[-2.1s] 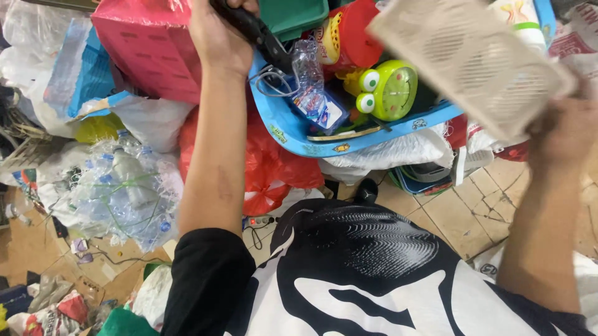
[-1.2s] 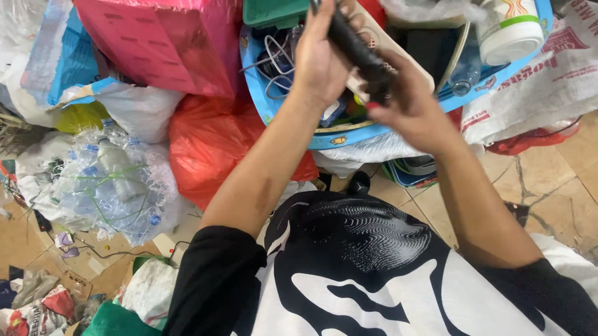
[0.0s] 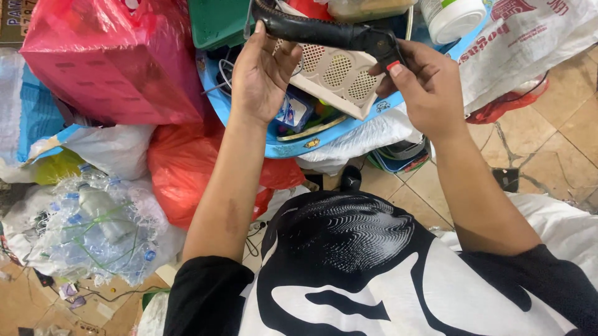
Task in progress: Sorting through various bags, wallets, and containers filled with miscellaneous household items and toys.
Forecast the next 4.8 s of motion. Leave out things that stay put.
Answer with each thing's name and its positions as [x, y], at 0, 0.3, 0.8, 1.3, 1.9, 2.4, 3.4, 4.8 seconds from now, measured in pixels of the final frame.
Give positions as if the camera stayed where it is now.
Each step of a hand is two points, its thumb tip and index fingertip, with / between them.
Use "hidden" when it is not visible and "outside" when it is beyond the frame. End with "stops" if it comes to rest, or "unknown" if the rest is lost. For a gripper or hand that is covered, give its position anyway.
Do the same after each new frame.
beige perforated plastic basket: [335, 72] [335, 72] [335, 72] [318, 66] [415, 43] [454, 19] [458, 17] [511, 15]
black curved handle: [322, 32] [326, 35] [302, 72] [243, 92] [236, 89] [236, 89] [236, 89] hidden
round cream lid: [313, 130] [313, 130] [313, 130] [313, 130] [313, 130] [325, 113] [277, 41] [277, 41]
green frog clock: [345, 77] [345, 77] [345, 77] [345, 77] [345, 77] [345, 77] [356, 77] [305, 99]
left hand: [257, 28]/[279, 22] [258, 29]/[282, 21] [260, 41]/[271, 25] [167, 69]/[204, 54] [221, 83]/[193, 77] [318, 124]/[317, 116] [361, 98]/[333, 55] [329, 109]/[321, 92]
right hand: [392, 69]/[383, 46] [394, 67]/[385, 48] [405, 58]/[393, 46] [360, 80]/[368, 48] [441, 37]/[451, 17] [482, 15]/outside [485, 13]/outside [540, 34]/[546, 17]

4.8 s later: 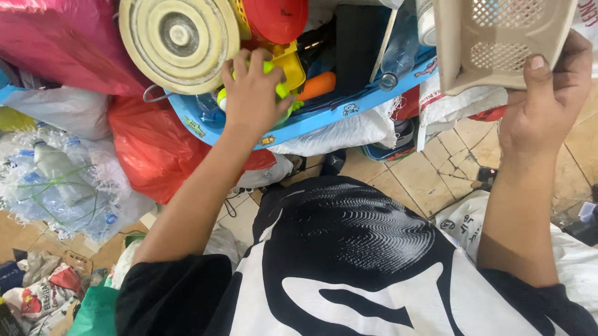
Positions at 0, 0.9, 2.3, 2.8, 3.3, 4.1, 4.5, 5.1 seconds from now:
beige perforated plastic basket: [501, 34] [212, 60] [196, 61] [195, 51] [205, 59] [276, 31] stops
green frog clock: [260, 89] [302, 85] hidden hidden hidden hidden hidden hidden
green and orange water gun: [308, 91] [308, 91] [308, 91] [298, 98] [317, 93] [328, 50] [193, 138] [152, 194]
left hand: [291, 102]/[281, 81] [188, 76]/[176, 53] [181, 85]/[169, 64] [185, 86]/[178, 70] [190, 81]/[183, 63] [246, 90]/[232, 59] [137, 124]/[142, 104] [114, 176]/[126, 164]
right hand: [534, 60]/[549, 38] [318, 108]/[317, 54] unknown

